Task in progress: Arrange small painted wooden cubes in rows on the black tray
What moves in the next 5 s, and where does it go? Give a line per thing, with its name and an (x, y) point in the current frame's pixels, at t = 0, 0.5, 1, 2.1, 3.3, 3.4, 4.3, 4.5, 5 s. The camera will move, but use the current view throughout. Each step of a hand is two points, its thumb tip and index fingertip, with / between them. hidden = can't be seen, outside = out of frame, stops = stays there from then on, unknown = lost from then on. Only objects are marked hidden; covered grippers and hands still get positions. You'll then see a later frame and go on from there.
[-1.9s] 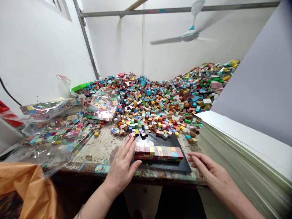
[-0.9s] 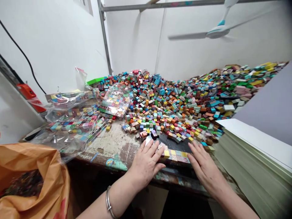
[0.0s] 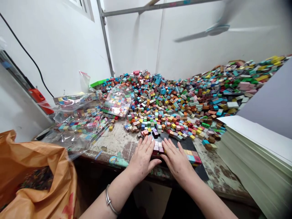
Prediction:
light blue cube: hidden hidden hidden (207, 142) (172, 148) stops
left hand: (160, 161)/(156, 142) (159, 152)/(159, 141) (165, 160)/(166, 145) (164, 158)/(167, 146) (163, 156)/(167, 145) (162, 156)/(167, 145) (160, 154)/(166, 145) stops
right hand: (164, 153)/(162, 143) (165, 151)/(160, 144) (193, 144)/(191, 135) (205, 145)/(207, 141) (207, 151)/(207, 143) (206, 144)/(207, 136) (184, 133)/(188, 132) (182, 132)/(188, 130) (190, 129)/(192, 126)

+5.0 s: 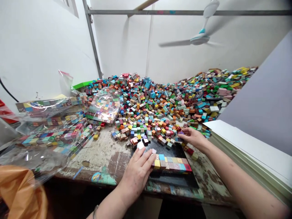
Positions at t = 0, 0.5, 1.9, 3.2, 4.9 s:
purple cube: (181, 134) (170, 162) stops
red patterned cube: hidden hidden (188, 149) (174, 165) (174, 165)
left hand: (150, 165)/(157, 155) (151, 165)/(157, 156) (150, 166)/(157, 155) (151, 166)/(157, 156) (134, 174)/(128, 156)
right hand: (179, 134)/(181, 131) (171, 166)/(165, 154) (188, 151)/(187, 148) (170, 169)/(170, 149) (196, 179)/(195, 167)

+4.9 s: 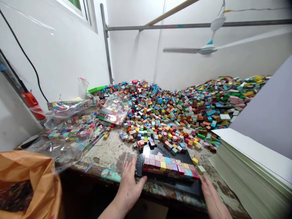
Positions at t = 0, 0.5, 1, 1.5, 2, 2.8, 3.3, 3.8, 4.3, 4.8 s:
yellow cube: (195, 161) (195, 161) (195, 161) (195, 161) (195, 161) (190, 163) (185, 167) stops
beige cube: (201, 170) (201, 170) (201, 170) (201, 170) (201, 170) (201, 170) (201, 170) (201, 170) (202, 157) (192, 169)
left hand: (140, 174)/(135, 155) (140, 176)/(137, 155) (145, 178)/(138, 155) (172, 188)/(171, 163) (167, 179)/(172, 163) (164, 177)/(172, 164) stops

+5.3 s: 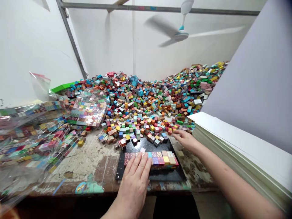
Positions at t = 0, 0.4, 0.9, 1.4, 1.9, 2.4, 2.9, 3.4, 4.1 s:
olive yellow cube: hidden hidden (177, 135) (176, 155) hidden hidden hidden hidden hidden
left hand: (146, 174)/(153, 159) (146, 174)/(152, 159) (144, 175)/(152, 159) (146, 174)/(153, 159) (147, 176)/(153, 159) (179, 168)/(170, 144) (178, 166)/(176, 154) (175, 165)/(170, 145) (161, 169)/(155, 146)
right hand: (174, 133)/(172, 133) (168, 131)/(169, 130) (179, 138)/(177, 131) (177, 159)/(172, 150) (176, 167)/(174, 149) (178, 174)/(180, 153) (182, 177)/(181, 156) (178, 175)/(179, 154) (174, 169)/(178, 150)

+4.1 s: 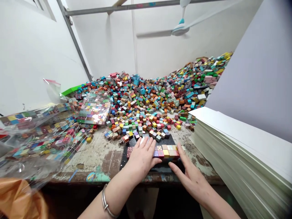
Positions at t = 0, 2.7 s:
left hand: (161, 161)/(155, 141) (146, 166)/(139, 137)

